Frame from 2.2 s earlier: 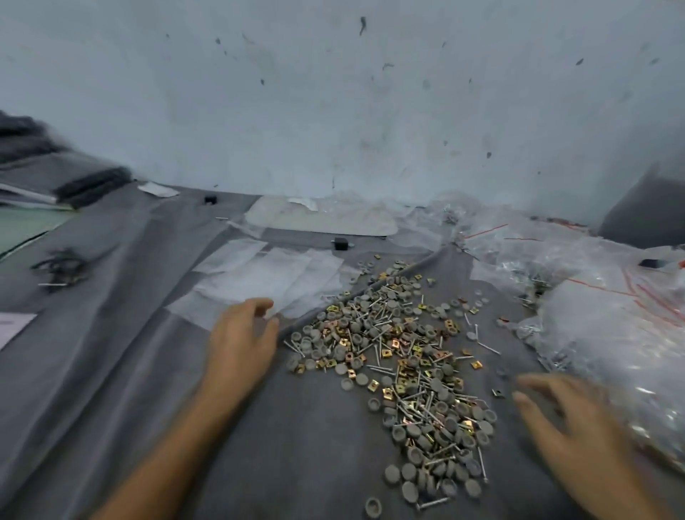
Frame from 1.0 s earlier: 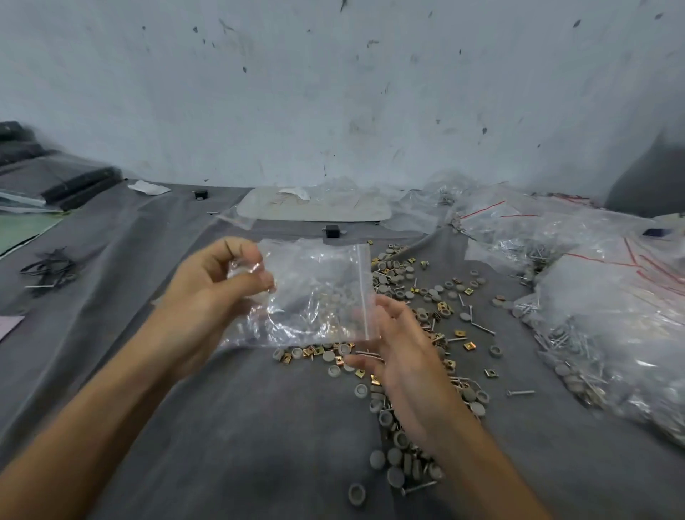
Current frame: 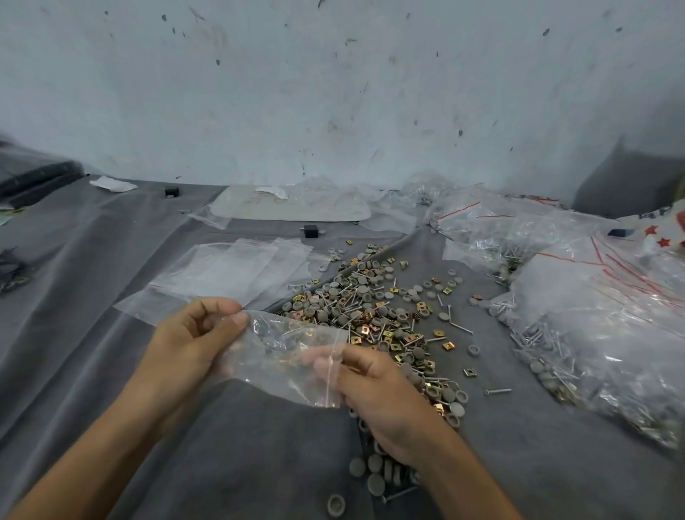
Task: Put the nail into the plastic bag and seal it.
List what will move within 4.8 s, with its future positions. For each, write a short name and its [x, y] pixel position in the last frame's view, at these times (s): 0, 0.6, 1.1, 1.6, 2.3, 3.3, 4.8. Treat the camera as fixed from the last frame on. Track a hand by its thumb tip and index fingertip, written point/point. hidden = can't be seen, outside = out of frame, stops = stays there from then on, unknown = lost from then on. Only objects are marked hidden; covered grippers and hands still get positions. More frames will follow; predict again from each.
small clear zip bag: [283, 358] [280, 370] [274, 385] [278, 407] [277, 384] [276, 397] [279, 405]
handful of grey plastic caps: [376, 472] [376, 472] [376, 472] [376, 472] [376, 472] [380, 396] [307, 383]
left hand: [246, 318]/[242, 310] [257, 337]/[253, 315] [292, 385]/[275, 300] [318, 496]/[321, 342] [316, 422]/[307, 350] [320, 423]/[315, 356] [333, 437]/[322, 356]
right hand: [313, 364]/[296, 359] [305, 372]/[296, 367] [281, 413]/[287, 347] [291, 418]/[288, 405] outside/[352, 442] [364, 406]/[360, 399] [310, 391]/[319, 369]

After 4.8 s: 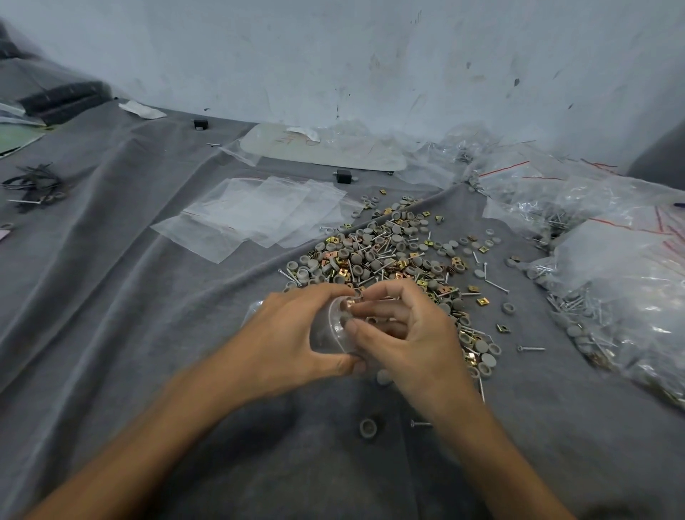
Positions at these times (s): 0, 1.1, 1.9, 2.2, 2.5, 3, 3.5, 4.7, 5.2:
small clear zip bag: [326, 327] [325, 321] [330, 325] [327, 321] [327, 321] [327, 322] [329, 325] [324, 318] [322, 314]
grey round plastic cap: [368, 428] [375, 383] hidden hidden hidden hidden hidden hidden hidden
grey round plastic cap: hidden hidden [408, 382] [408, 382] [408, 382] [399, 378] [396, 332] hidden hidden
left hand: [374, 365]/[362, 293] [368, 358]/[354, 284] [372, 362]/[359, 285] [368, 357]/[356, 280] [369, 355]/[355, 279] [370, 355]/[356, 281] [372, 360]/[359, 283] [363, 352]/[351, 278] [361, 350]/[351, 279]
right hand: [350, 323]/[363, 302] [370, 388]/[375, 379] [383, 310]/[377, 298] [408, 351]/[414, 348] [415, 357]/[421, 357] [399, 385]/[396, 372] [399, 334]/[396, 332] [431, 283]/[421, 278] [399, 302]/[400, 286]

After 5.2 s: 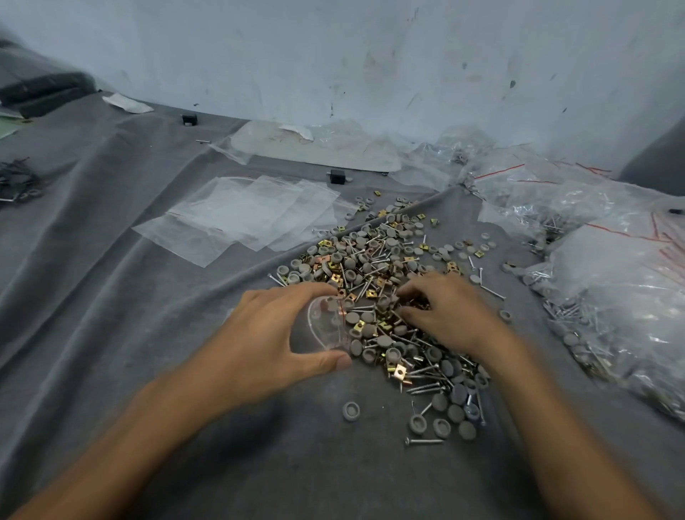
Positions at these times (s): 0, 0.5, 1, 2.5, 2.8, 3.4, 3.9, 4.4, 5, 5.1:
bunch of brass square nuts: hidden [430, 306] [422, 312] [429, 301] [419, 298] [397, 291] [377, 284] [347, 310] hidden hidden
right hand: [394, 310]/[395, 293] [402, 305]/[394, 298] [402, 311]/[394, 309] [399, 298]/[395, 297] [376, 305]/[383, 292] [384, 300]/[384, 297] [387, 275]/[372, 284] [358, 303]/[343, 306] [388, 286]/[379, 278] [385, 300]/[379, 293]

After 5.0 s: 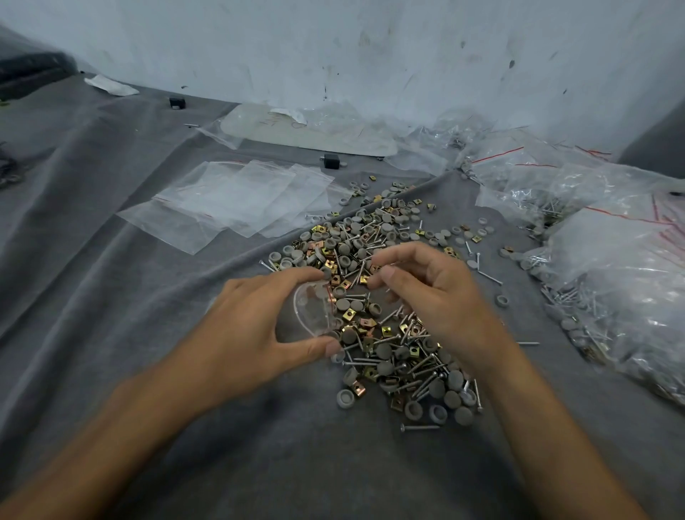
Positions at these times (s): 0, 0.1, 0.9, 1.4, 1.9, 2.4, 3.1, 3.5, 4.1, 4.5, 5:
small clear zip bag: [301, 313] [300, 311] [298, 309] [300, 312] [300, 314] [305, 318] [302, 315] [304, 314] [297, 299] [272, 274] [190, 242]
brass square nut: hidden hidden hidden [379, 324] [375, 304] [332, 301] hidden hidden hidden hidden hidden
left hand: [345, 349]/[333, 269] [343, 346]/[333, 269] [344, 344]/[326, 264] [340, 347]/[328, 270] [341, 348]/[329, 271] [347, 353]/[336, 281] [346, 348]/[334, 273] [346, 349]/[333, 273] [341, 333]/[324, 260] [317, 296]/[303, 241] [122, 157]/[195, 189]
right hand: [382, 271]/[373, 263] [380, 285]/[373, 279] [373, 316]/[372, 313] [380, 323]/[378, 318] [376, 308]/[380, 298] [326, 314]/[334, 299] [371, 280]/[362, 277] [356, 315]/[340, 304] [358, 287]/[357, 293] [364, 260]/[346, 280] [371, 265]/[353, 282]

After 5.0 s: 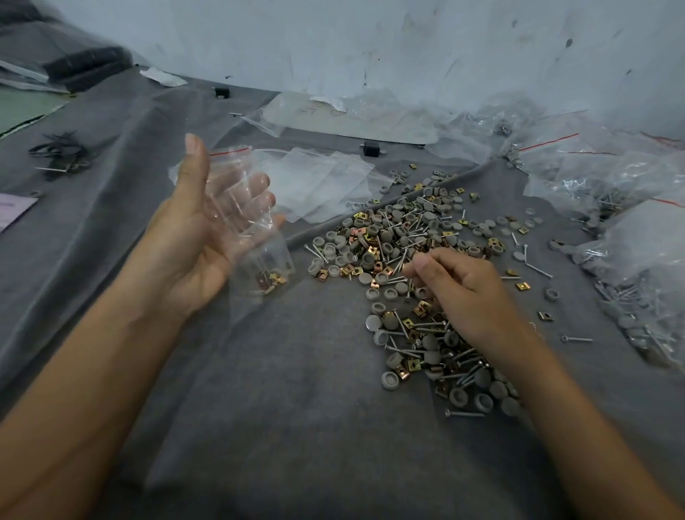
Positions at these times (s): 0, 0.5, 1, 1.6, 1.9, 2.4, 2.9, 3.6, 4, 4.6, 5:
small clear zip bag: [246, 223] [273, 233] [333, 262] [337, 263] [340, 265] [358, 296] [352, 299] [353, 282] stops
few silver nails: hidden hidden [390, 285] [394, 285] [404, 280] [382, 291] hidden hidden hidden hidden hidden
few silver nails: hidden hidden hidden hidden hidden hidden hidden hidden hidden [411, 242] [422, 220]
left hand: [193, 141]/[250, 173] [319, 226]/[308, 195] [373, 274]/[352, 226] [376, 281]/[359, 228] [379, 284]/[361, 232] [396, 338]/[379, 245] [396, 334]/[381, 249] [395, 316]/[374, 233] [392, 313]/[373, 229] [390, 310]/[371, 228] [387, 309]/[371, 230]
right hand: [421, 250]/[400, 267] [413, 276]/[404, 268] [402, 280]/[394, 272] [394, 284]/[406, 286] [407, 284]/[415, 286] [396, 292]/[396, 308] [372, 299]/[365, 288] [415, 226]/[416, 234] [414, 232]/[409, 233] [422, 245]/[429, 248] [428, 223]/[436, 235]

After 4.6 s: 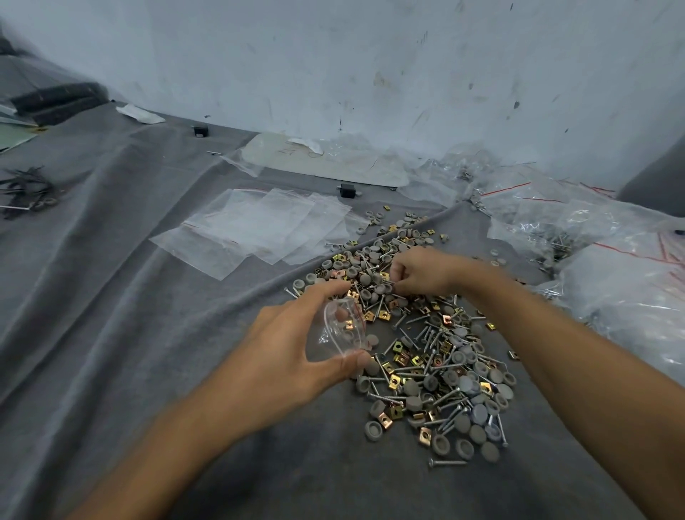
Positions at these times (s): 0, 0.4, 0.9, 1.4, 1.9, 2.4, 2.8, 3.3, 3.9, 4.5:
small clear zip bag: [335, 330] [334, 330] [338, 334] [342, 340] [341, 342] [338, 342] [338, 342] [341, 348] [338, 338] [338, 338]
few silver nails: [389, 283] [398, 262] [411, 300] [388, 336] [376, 331] [359, 323] [355, 332] hidden hidden hidden
left hand: [375, 362]/[353, 278] [372, 361]/[353, 279] [374, 374]/[353, 278] [375, 375]/[359, 287] [378, 375]/[360, 286] [372, 368]/[357, 283] [375, 371]/[358, 283] [375, 376]/[363, 290] [366, 368]/[354, 282] [364, 370]/[352, 283]
right hand: [399, 286]/[405, 288] [404, 265]/[411, 277] [415, 308]/[413, 321] [383, 342]/[376, 338] [367, 337]/[364, 327] [369, 328]/[349, 314] [364, 340]/[356, 327] [365, 335]/[362, 331] [368, 366]/[378, 357] [377, 372]/[379, 367]

